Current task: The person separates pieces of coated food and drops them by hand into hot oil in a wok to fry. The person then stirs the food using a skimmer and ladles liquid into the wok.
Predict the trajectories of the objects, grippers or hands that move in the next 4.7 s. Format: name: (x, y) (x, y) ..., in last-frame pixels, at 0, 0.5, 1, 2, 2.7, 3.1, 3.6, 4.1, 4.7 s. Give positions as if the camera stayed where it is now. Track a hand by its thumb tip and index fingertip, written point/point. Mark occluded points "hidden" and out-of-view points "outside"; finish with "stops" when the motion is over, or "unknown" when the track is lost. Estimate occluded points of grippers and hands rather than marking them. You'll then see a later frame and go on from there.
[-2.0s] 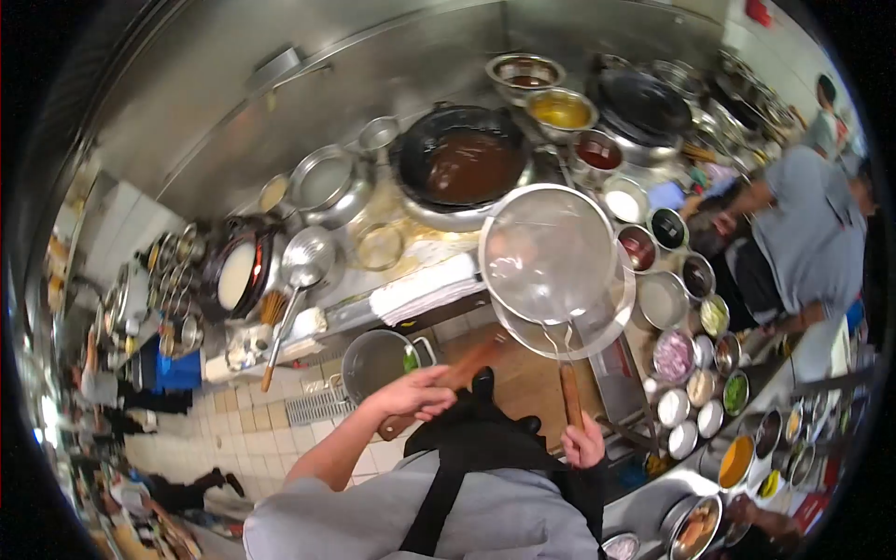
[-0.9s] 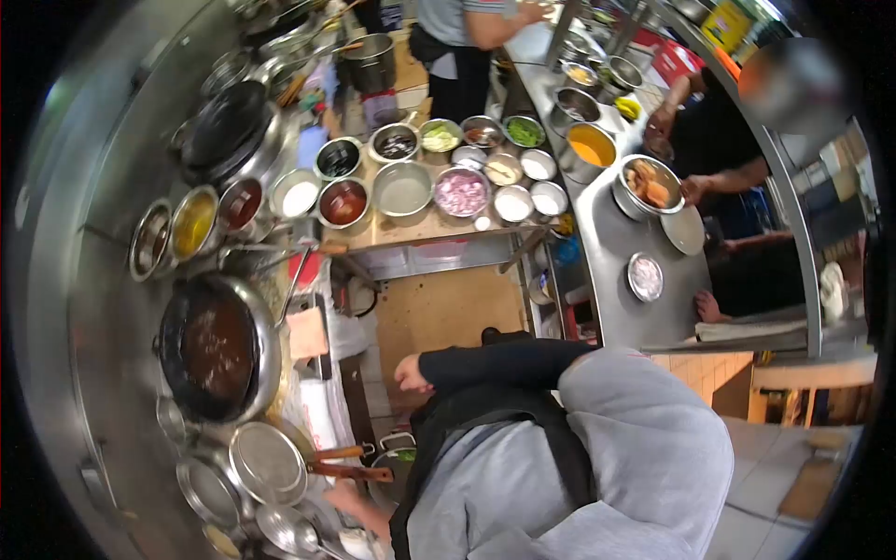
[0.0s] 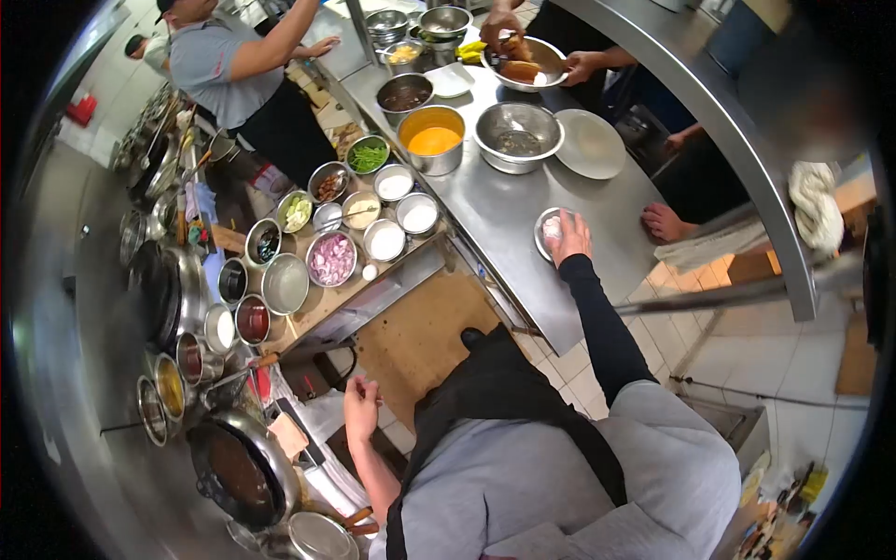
handful of flour-coated meat pieces: (554, 228) (551, 202) (381, 306) outside outside outside stops
left hand: (373, 384)/(367, 377) (392, 379)/(386, 375) (363, 381)/(363, 378) (283, 552)/(283, 546) (282, 547)/(283, 542) (282, 549)/(282, 546) (278, 552)/(277, 548) (273, 554)/(275, 553) (273, 548)/(272, 543)
right hand: (557, 240)/(566, 213) (563, 217)/(569, 198) (424, 273)/(418, 255) (296, 544)/(279, 546) (280, 530)/(280, 532) stops

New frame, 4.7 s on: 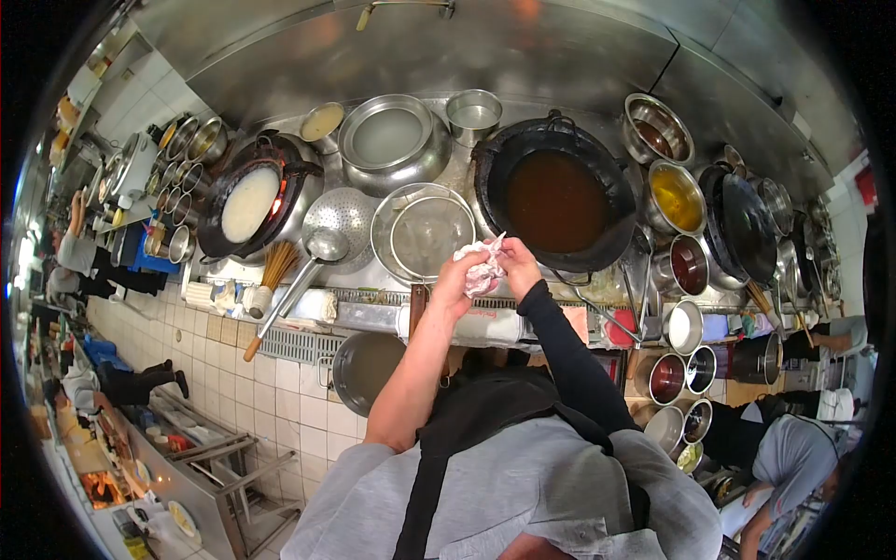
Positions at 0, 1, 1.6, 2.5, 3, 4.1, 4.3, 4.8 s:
left hand: (484, 253)/(488, 250) (474, 253)/(479, 253) (475, 254)/(479, 254) (476, 256)/(481, 254) (473, 253)/(479, 253) (474, 249)/(477, 247) (468, 248)/(470, 250) (467, 247)/(469, 250)
right hand: (498, 256)/(491, 242) (528, 250)/(523, 232) (528, 243)/(518, 230) (526, 249)/(521, 237) (541, 251)/(541, 237) (503, 265)/(493, 259) (516, 260)/(507, 251) (528, 251)/(521, 248)

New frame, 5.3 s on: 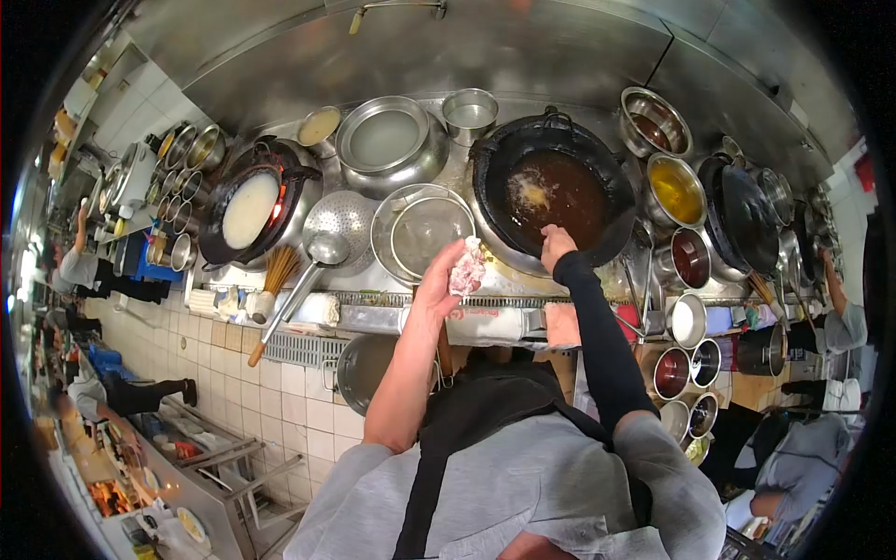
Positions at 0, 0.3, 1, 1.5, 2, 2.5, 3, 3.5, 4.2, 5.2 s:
handful of flour-coated meat pieces: (468, 267) (474, 265) (480, 267) (487, 258) (480, 264) (477, 259) (460, 259) (460, 261) (461, 263) (482, 264)
left hand: (458, 242)/(471, 245) (457, 243)/(475, 241) (474, 245)/(476, 239) (494, 264)/(487, 244) (485, 266)/(485, 244) (482, 263)/(479, 238) (472, 257)/(466, 237) (472, 259)/(467, 241) (472, 260)/(468, 241) (485, 248)/(487, 243)
right hand: (545, 244)/(546, 229) (513, 236)/(516, 223) (500, 263)/(490, 255) (497, 267)/(496, 255) (510, 262)/(504, 258) (527, 245)/(525, 235) (543, 250)/(528, 224) (548, 237)/(540, 236) (552, 246)/(542, 241) (485, 269)/(491, 247)

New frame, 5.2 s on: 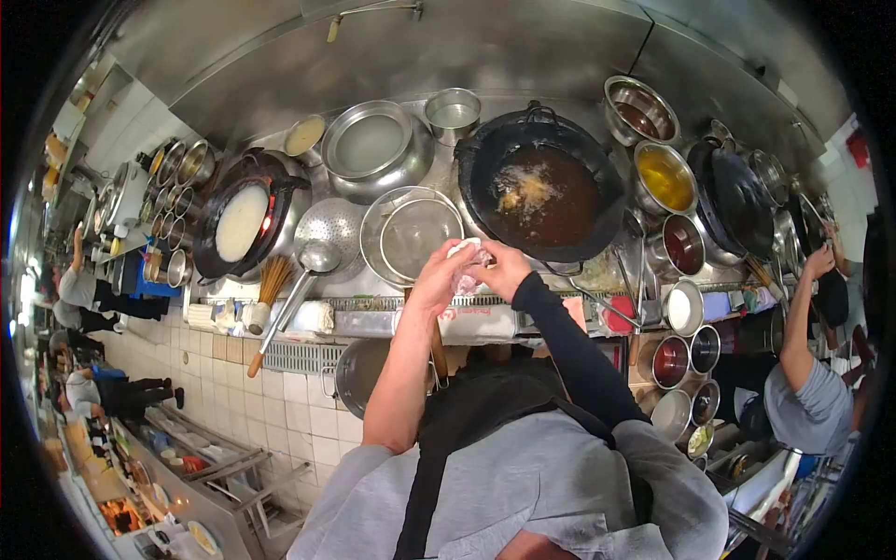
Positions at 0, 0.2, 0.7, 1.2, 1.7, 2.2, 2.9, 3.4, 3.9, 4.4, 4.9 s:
handful of flour-coated meat pieces: (468, 263) (470, 266) (469, 272) (464, 266) (471, 262) (440, 254) (453, 272) (461, 277) (473, 267) (476, 280) (479, 275)
left hand: (469, 248)/(471, 242) (482, 256)/(477, 254) (469, 257)/(471, 248) (472, 248)/(466, 239) (479, 256)/(472, 248) (447, 245)/(445, 232) (462, 262)/(457, 251) (457, 254)/(465, 252) (480, 260)/(477, 259) (464, 248)/(480, 256) (485, 249)/(487, 259)
right hand: (471, 268)/(476, 246) (480, 267)/(487, 252) (504, 256)/(493, 248) (498, 253)/(496, 255) (489, 259)/(495, 265) (519, 251)/(520, 254) (559, 251)/(557, 240) (556, 243)/(548, 224) (475, 281)/(474, 250) (500, 264)/(490, 253) (499, 269)/(494, 259)

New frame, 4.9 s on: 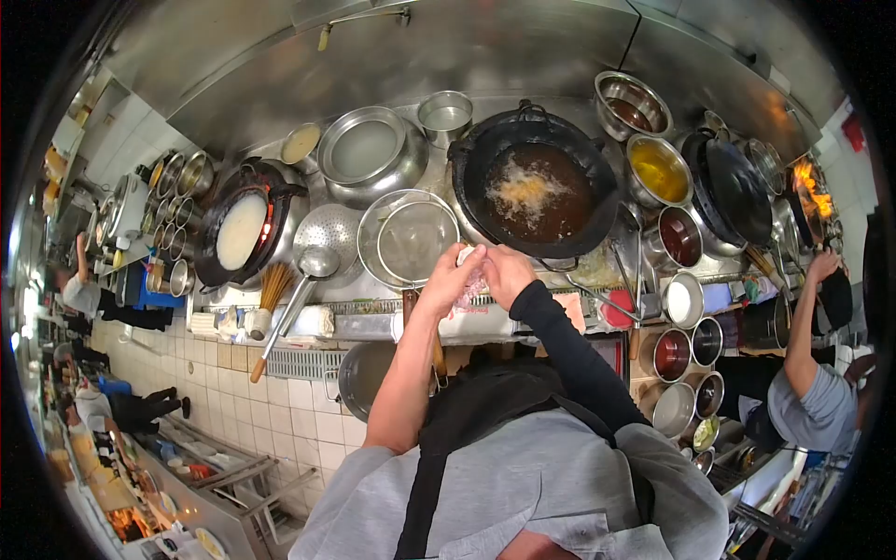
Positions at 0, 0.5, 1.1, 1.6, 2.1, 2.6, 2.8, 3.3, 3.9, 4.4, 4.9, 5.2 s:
handful of flour-coated meat pieces: (472, 273) (476, 262) (487, 252) (457, 259) (469, 269) (470, 269) (469, 268) (457, 270) (455, 270) (471, 265) stops
left hand: (477, 247)/(479, 257) (475, 251)/(474, 243) (487, 257)/(479, 253) (469, 249)/(463, 237) (465, 237)/(477, 243) (470, 242)/(473, 242) (473, 249)/(470, 247) (455, 245)/(462, 240) (448, 237)/(459, 236) (462, 236)/(471, 243) (488, 257)/(482, 253) (487, 254)/(480, 248)
right hand: (492, 267)/(486, 257) (503, 246)/(492, 234) (510, 236)/(500, 235) (517, 240)/(501, 229) (477, 245)/(485, 227) (472, 268)/(478, 248) (473, 270)/(479, 252) (497, 248)/(493, 244) (500, 240)/(494, 234) (484, 247)/(477, 239) (503, 233)/(495, 225) (509, 230)/(504, 218)

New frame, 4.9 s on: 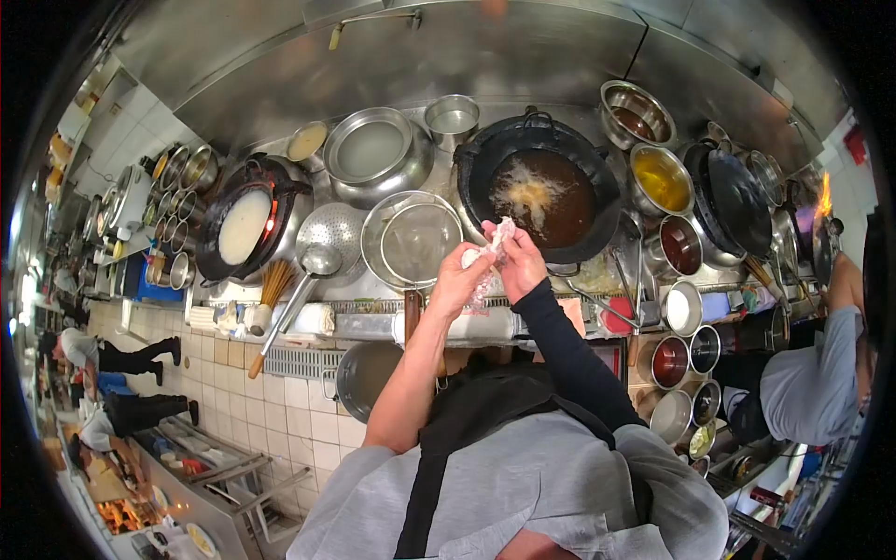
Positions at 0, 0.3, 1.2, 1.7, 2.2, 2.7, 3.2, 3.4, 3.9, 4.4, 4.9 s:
handful of flour-coated meat pieces: (479, 269) (477, 273) (460, 274) (470, 270) (497, 268) (504, 274) (500, 276) (493, 277) (500, 277) (489, 283) (478, 285)
left hand: (493, 259)/(487, 254) (491, 256)/(485, 249) (475, 256)/(466, 253) (483, 252)/(475, 249) (506, 251)/(500, 249) (510, 256)/(504, 253) (505, 257)/(501, 256) (500, 258)/(495, 256) (494, 246)/(504, 251) (488, 259)/(490, 266) (483, 261)/(485, 259)
right hand: (508, 236)/(501, 227) (514, 233)/(509, 221) (533, 233)/(525, 223) (550, 232)/(541, 227) (571, 243)/(567, 235) (598, 232)/(590, 221) (594, 227)/(589, 225) (591, 245)/(584, 233) (511, 268)/(505, 247) (499, 273)/(494, 269) (539, 249)/(530, 246)

